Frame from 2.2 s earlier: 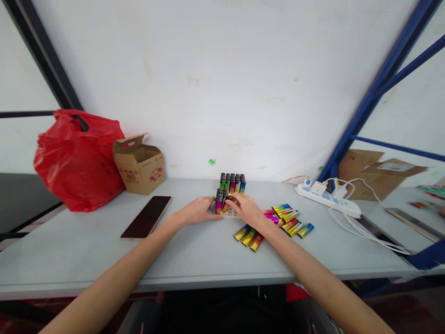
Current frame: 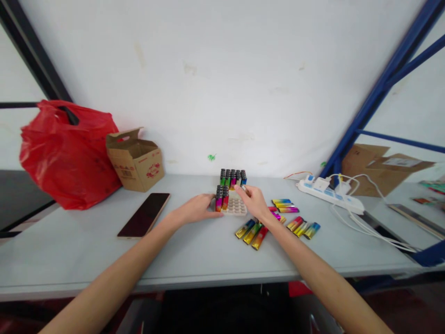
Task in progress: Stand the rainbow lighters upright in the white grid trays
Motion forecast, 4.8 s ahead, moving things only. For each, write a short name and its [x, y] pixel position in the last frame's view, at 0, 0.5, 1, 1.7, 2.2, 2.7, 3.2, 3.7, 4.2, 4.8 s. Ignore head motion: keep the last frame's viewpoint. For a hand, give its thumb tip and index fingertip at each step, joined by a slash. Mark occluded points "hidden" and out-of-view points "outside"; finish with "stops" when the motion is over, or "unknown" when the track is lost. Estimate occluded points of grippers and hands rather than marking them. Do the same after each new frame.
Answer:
silver and gold lighter: [240, 189] [241, 193] [241, 192] [226, 202] [224, 208] stops
red and gold lighter: hidden hidden hidden hidden [263, 211] [260, 201] [246, 185] [245, 188] [244, 190] [236, 195]
right hand: [235, 188]/[246, 199] [234, 192]/[244, 202] [235, 190]/[237, 199] [222, 211]/[230, 209] [254, 195]/[254, 195] [258, 201]/[258, 202] [242, 179]/[243, 186] unknown

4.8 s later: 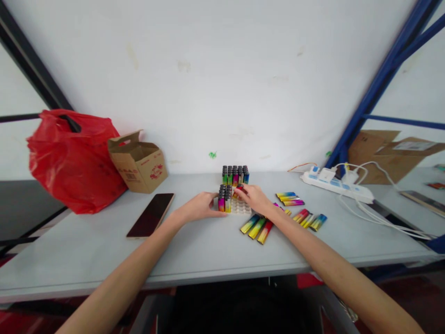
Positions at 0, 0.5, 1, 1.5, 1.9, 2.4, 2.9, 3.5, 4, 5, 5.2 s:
blue and gold lighter: [286, 195] [286, 195] [285, 193] [258, 187] [251, 193] [253, 190] [252, 191] [245, 189] [238, 193] stops
right hand: [234, 189]/[239, 196] [238, 196]/[239, 195] [286, 194]/[282, 192] [254, 185]/[253, 180] [248, 183]/[246, 186] [244, 187]/[253, 198] [243, 189]/[251, 198] [240, 189]/[245, 195] [235, 196]/[238, 198] [292, 195]/[288, 192] [291, 198]/[289, 196]

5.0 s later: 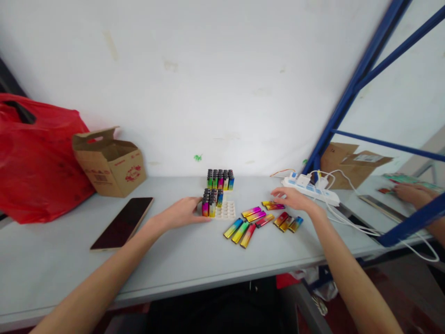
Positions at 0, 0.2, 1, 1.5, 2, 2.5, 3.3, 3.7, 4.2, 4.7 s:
gold lighter: [270, 203] [268, 201] [236, 187] [235, 193] [233, 194] [228, 194] [220, 202] stops
magenta and gold lighter: [275, 207] [275, 207] [275, 207] [275, 207] [275, 207] [275, 207] [275, 207] [275, 207] [276, 206] [252, 178]
right hand: [274, 199]/[270, 197] [273, 202]/[271, 201] [235, 178]/[233, 180] [232, 182]/[238, 199] [225, 191]/[234, 203] [222, 193]/[230, 200] [219, 201]/[221, 202] [219, 207]/[225, 208] [270, 208]/[268, 203] [251, 180]/[250, 174]

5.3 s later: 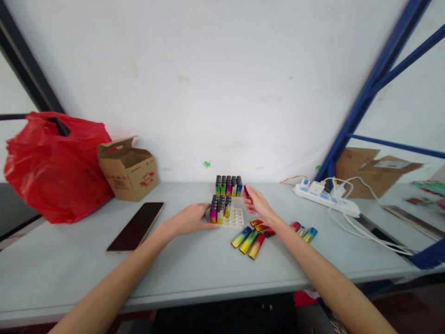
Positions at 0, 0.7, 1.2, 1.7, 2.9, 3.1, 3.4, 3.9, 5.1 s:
magenta and gold lighter: [247, 193] [245, 200] [234, 209] [228, 214] stops
magenta and gold lighter: [262, 220] [262, 220] [262, 220] [262, 220] [262, 220] [267, 219] [278, 214] [276, 213] [247, 197]
blue and gold lighter: [241, 237] [241, 237] [241, 237] [241, 237] [241, 237] [244, 235] [257, 226] stops
green and gold lighter: [248, 241] [248, 241] [248, 241] [248, 241] [246, 244] [248, 243] [260, 232] [262, 228] [262, 228]
red and gold lighter: [257, 246] [257, 246] [257, 246] [257, 246] [253, 248] [255, 249] [266, 238] [269, 233] [269, 233]
magenta and gold lighter: [267, 224] [267, 224] [267, 224] [267, 224] [267, 224] [272, 223] [284, 218] stops
red and gold lighter: [275, 229] [275, 229] [275, 229] [275, 229] [275, 229] [278, 227] [289, 222] stops
right hand: [246, 185]/[243, 196] [243, 188]/[239, 202] [231, 204]/[233, 208] [226, 215]/[236, 221] [241, 249]/[241, 224] [244, 252]/[243, 227] [254, 240]/[256, 219] [283, 210]/[277, 207] [239, 192]/[246, 205]

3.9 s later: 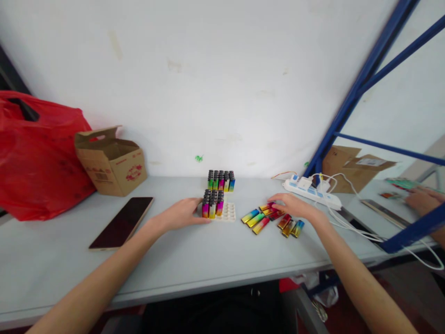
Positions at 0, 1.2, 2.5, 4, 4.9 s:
magenta and gold lighter: [267, 207] [240, 192] [221, 208] [217, 211] [217, 211]
blue and gold lighter: [250, 215] [250, 215] hidden [250, 216] [245, 206]
green and gold lighter: [256, 220] [256, 220] [256, 220] [256, 220] [248, 212]
right hand: [273, 204]/[268, 201] [231, 186]/[238, 199] [217, 212]/[226, 216] [260, 216]/[255, 209] [252, 207]/[251, 204]

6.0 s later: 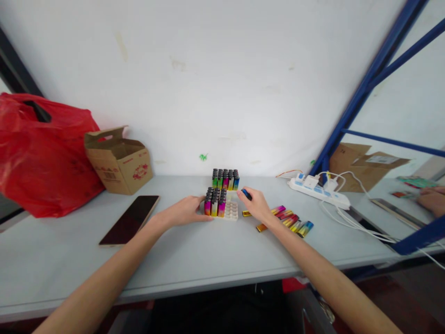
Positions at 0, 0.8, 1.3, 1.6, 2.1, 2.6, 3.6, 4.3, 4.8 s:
blue and gold lighter: [247, 194] [232, 198] stops
pale gold lighter: [296, 225] [296, 225] [296, 225] [296, 225] [285, 213] [250, 182] [248, 192] [240, 200] [231, 201]
right hand: [238, 192]/[245, 201] [231, 201]/[233, 203] [254, 197]/[251, 198] [293, 220]/[295, 203] [283, 216]/[282, 201] [247, 179]/[249, 167] [241, 191]/[250, 200] [234, 193]/[243, 204] [228, 200]/[234, 203]

